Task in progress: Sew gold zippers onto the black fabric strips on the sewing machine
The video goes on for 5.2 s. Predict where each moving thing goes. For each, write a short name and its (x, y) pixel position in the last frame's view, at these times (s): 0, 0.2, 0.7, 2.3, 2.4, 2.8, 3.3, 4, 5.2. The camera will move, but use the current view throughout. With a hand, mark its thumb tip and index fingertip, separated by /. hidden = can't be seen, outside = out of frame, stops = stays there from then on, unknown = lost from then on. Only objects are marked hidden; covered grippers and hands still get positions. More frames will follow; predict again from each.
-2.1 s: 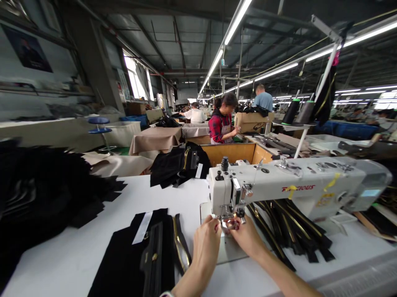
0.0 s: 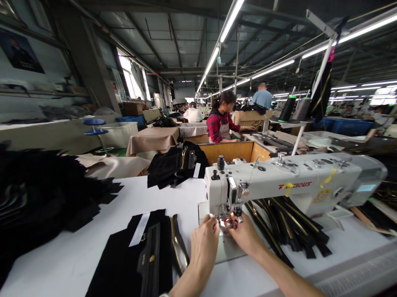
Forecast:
right hand: (228, 223)/(225, 224) (228, 222)/(225, 224) (228, 224)/(225, 221) (228, 223)/(231, 228) (228, 223)/(232, 229) (227, 223)/(229, 229) (227, 223)/(230, 229) (226, 221)/(226, 225) unknown

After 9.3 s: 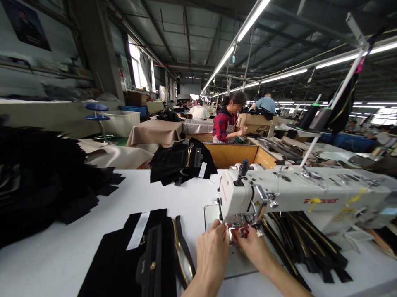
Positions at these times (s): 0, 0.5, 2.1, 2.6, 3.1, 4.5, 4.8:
black fabric panel with white label: (134, 258) (134, 258) (134, 258) (134, 295) (183, 275) (190, 260) (190, 261)
gold zipper on black tape: (182, 252) (182, 252) (182, 252) (182, 252) (233, 283) (235, 267) (236, 268)
pink thread snips: (243, 232) (243, 232) hidden hidden (376, 260) stops
left hand: (223, 231)/(226, 239) (223, 232)/(228, 236) (214, 248)/(224, 250) (171, 291)/(182, 255) (207, 296)/(230, 271) (215, 271)/(237, 241) (215, 270)/(234, 240)

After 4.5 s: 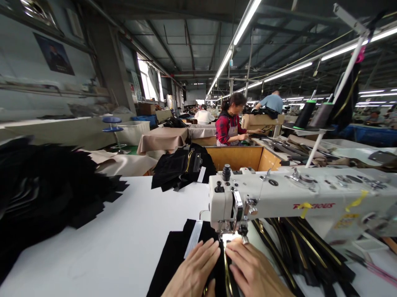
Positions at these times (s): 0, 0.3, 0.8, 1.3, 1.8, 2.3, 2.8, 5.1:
right hand: (237, 263)/(222, 252) (236, 262)/(222, 250) (239, 246)/(226, 243) (236, 246)/(223, 240) (237, 244)/(225, 244) (352, 261)/(351, 237) (349, 270)/(345, 246) unknown

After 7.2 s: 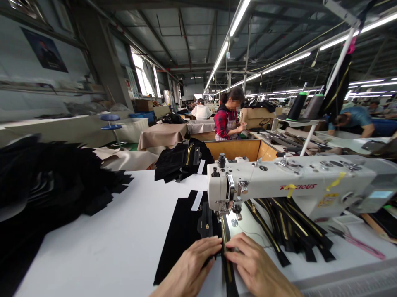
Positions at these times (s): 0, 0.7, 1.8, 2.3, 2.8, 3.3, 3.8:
black fabric panel with white label: (190, 235) (190, 235) (193, 217) (194, 214) (195, 208) stops
gold zipper on black tape: (226, 245) (225, 242) (224, 227) (223, 222) (221, 218) stops
left hand: (211, 261)/(223, 248) (200, 278)/(228, 253) (213, 239)/(222, 236) (215, 235)/(223, 236) (211, 233)/(223, 228) stops
right hand: (238, 259)/(225, 262) (234, 271)/(226, 280) (236, 244)/(220, 246) (236, 244)/(219, 239) (235, 240)/(220, 227) stops

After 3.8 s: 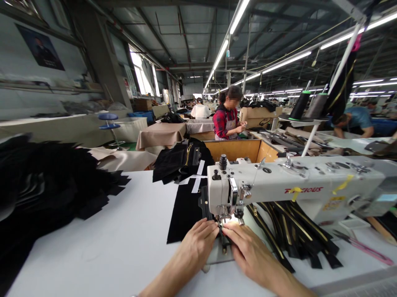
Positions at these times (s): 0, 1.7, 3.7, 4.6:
black fabric panel with white label: (195, 210) hidden (180, 166) (180, 166)
gold zipper on black tape: (222, 221) hidden (179, 160) (179, 160)
right hand: (238, 246)/(221, 232) (237, 250)/(220, 251) unknown

